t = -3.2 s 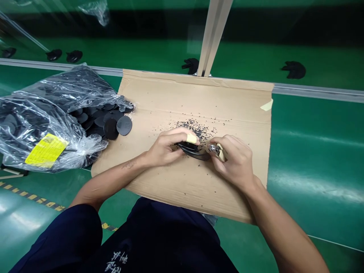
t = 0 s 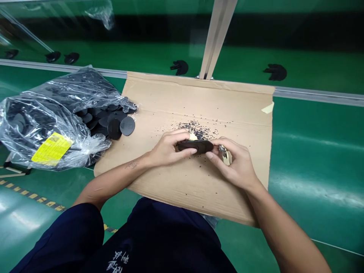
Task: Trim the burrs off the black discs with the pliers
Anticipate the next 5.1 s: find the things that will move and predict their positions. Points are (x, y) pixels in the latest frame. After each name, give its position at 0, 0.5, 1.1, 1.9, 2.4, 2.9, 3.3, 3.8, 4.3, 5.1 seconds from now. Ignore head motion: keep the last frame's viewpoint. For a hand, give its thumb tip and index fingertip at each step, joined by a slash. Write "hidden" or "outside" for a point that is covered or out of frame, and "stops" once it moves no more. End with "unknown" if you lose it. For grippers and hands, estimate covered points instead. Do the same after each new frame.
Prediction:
pliers with yellow taped handles: (225, 155) (228, 150) (230, 152) (217, 159) (222, 157) (220, 158) (223, 155) (246, 143) (247, 143) (232, 145)
stack of black discs: (195, 146) (200, 148) (206, 150) (155, 39) (135, 51) stops
stack of black discs: (180, 67) (180, 67) (180, 67) (180, 67) (175, 63) (192, 122) (203, 144) (224, 135) (224, 135) (210, 146)
single black disc: (127, 126) (127, 126) (127, 126) (127, 126) (127, 126) (127, 126) (127, 126) (127, 126) (130, 125) (201, 151)
left hand: (198, 150)/(191, 147) (197, 143)/(189, 149) (189, 126)/(200, 141) (150, 52)/(153, 55) (171, 64)/(174, 62) (194, 119)/(192, 117) (180, 84)/(178, 87) (149, 79)/(147, 83) (130, 124)/(137, 118) (202, 145)/(201, 137)
right hand: (206, 150)/(207, 148) (210, 149)/(218, 156) (210, 146)/(222, 157) (217, 153)/(209, 145) (219, 149)/(211, 142) (215, 150)/(214, 132) (221, 149)/(212, 150) (224, 138)/(223, 131) (227, 136)/(230, 136) (213, 143)/(214, 142)

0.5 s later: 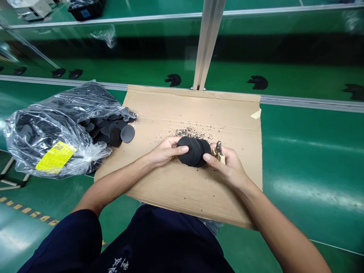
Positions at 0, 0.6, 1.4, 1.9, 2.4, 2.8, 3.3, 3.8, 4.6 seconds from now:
pliers with yellow taped handles: (220, 152) (222, 154) (212, 162) (216, 160) (214, 160) (216, 158) (235, 145) (236, 146) (223, 148)
stack of black discs: (193, 151) (198, 151) (152, 60) (136, 70) stops
stack of black discs: (173, 80) (173, 80) (173, 80) (170, 76) (187, 128) (198, 148) (216, 139) (216, 139) (205, 150)
single black disc: (127, 133) (127, 133) (127, 133) (127, 133) (127, 133) (127, 133) (127, 133) (130, 132) (195, 153)
left hand: (191, 147)/(185, 153) (184, 132)/(195, 146) (149, 68)/(151, 70) (168, 77)/(169, 75) (188, 126)/(187, 123) (176, 95)/(174, 98) (147, 91)/(145, 95) (130, 131)/(136, 126) (196, 149)/(196, 141)
right hand: (203, 152)/(212, 158) (204, 149)/(215, 159) (212, 156)/(203, 149) (213, 152)/(205, 146) (209, 153)/(207, 136) (214, 152)/(206, 153) (215, 141)/(215, 136) (217, 139)/(222, 140) (206, 146)/(208, 146)

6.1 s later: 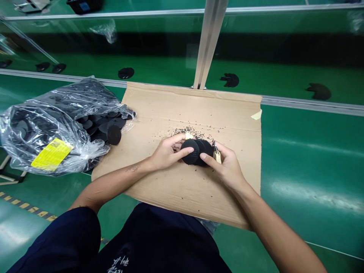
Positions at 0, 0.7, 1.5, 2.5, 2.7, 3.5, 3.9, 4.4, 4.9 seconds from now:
pliers with yellow taped handles: (217, 154) (217, 153) (216, 155) (216, 155) (218, 154) (217, 156) (216, 159) (211, 164) (212, 168)
stack of black discs: (201, 152) (201, 152) (201, 153) (200, 153) (202, 153) (198, 152) (195, 152) (190, 155) (189, 162)
left hand: (194, 149)/(195, 141) (194, 150)/(195, 143) (194, 151)/(194, 143) (194, 150)/(191, 148) (196, 150)/(194, 146) (198, 155)/(195, 151) (197, 155)/(194, 152) (195, 160)/(194, 152) (196, 167)/(200, 157)
right hand: (199, 151)/(198, 147) (197, 152)/(199, 147) (195, 153)/(198, 149) (194, 155)/(198, 152) (196, 153)/(199, 149) (196, 152)/(203, 155) (197, 154)/(201, 151) (200, 158)/(198, 157) (196, 163)/(197, 163)

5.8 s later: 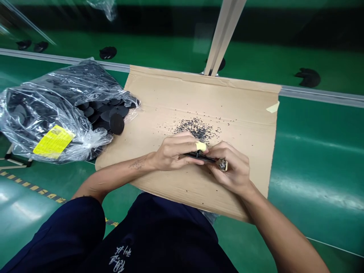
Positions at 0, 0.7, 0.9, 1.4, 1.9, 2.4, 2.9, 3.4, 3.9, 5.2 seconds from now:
pliers with yellow taped handles: (223, 165) (222, 164) (227, 162) (229, 162) (239, 144) (260, 131) (219, 150) (216, 152) (217, 155) (224, 148)
stack of black discs: (200, 157) (198, 157) (199, 154) (201, 155) (194, 136) (192, 139) (194, 144) (193, 148) (193, 151) (197, 141)
left hand: (205, 164)/(210, 153) (207, 163)/(206, 157) (206, 167)/(213, 150) (197, 166)/(212, 153) (195, 128)/(199, 125) (201, 144)/(204, 133) (203, 152)/(207, 141) (202, 155)/(208, 144) (203, 160)/(210, 149) (200, 142)/(198, 141)
right hand: (205, 158)/(206, 159) (204, 158)/(206, 160) (205, 157)/(209, 157) (204, 159)/(211, 158) (217, 138)/(229, 141) (247, 130)/(246, 117) (211, 148)/(210, 143) (211, 149)/(209, 143) (212, 151)/(206, 150) (214, 144)/(215, 144)

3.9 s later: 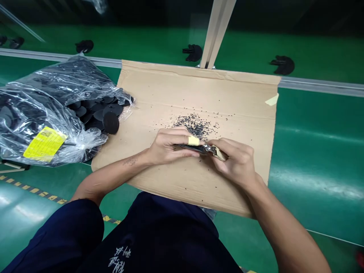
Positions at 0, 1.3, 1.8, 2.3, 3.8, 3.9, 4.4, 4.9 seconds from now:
pliers with yellow taped handles: (215, 152) (222, 144) (226, 145) (231, 143) (214, 151) (215, 149) (215, 148) (214, 145)
stack of black discs: (191, 149) (194, 137) (195, 139) (195, 141) (199, 153) (197, 148) (199, 151) (198, 153)
left hand: (201, 157)/(207, 146) (198, 138)/(196, 137) (192, 139)/(195, 139) (192, 137)/(202, 134) (196, 150)/(206, 147) stops
right hand: (211, 148)/(204, 146) (213, 140)/(213, 140) (212, 143)/(211, 138) (221, 139)/(216, 138) (216, 145)/(207, 143) (217, 145)/(205, 142) (212, 143)/(206, 139) (213, 141)/(208, 137)

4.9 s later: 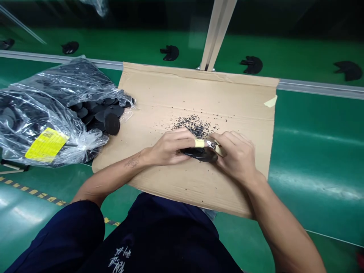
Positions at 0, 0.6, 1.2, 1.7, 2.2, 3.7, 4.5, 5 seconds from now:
pliers with yellow taped handles: (214, 146) (221, 142) (223, 143) (220, 145) (220, 158) (227, 147) stops
stack of black discs: (199, 154) (183, 110) (147, 29) (128, 50) stops
stack of black discs: (170, 52) (170, 52) (170, 52) (173, 45) (199, 146) (203, 139) stops
single black disc: (112, 124) (112, 124) (112, 124) (112, 124) (112, 124) (186, 132) (186, 137) (188, 136)
left hand: (195, 150)/(204, 147) (161, 94)/(181, 115) (144, 53)/(148, 37) (167, 43)/(172, 42) (194, 148)/(197, 146) (193, 129)/(192, 117) (194, 134)/(195, 121) (194, 131)/(196, 120)
right hand: (213, 142)/(209, 138) (219, 140)/(214, 135) (223, 139)/(216, 134) (221, 142)/(214, 135) (214, 150)/(206, 150) (207, 143)/(216, 151) stops

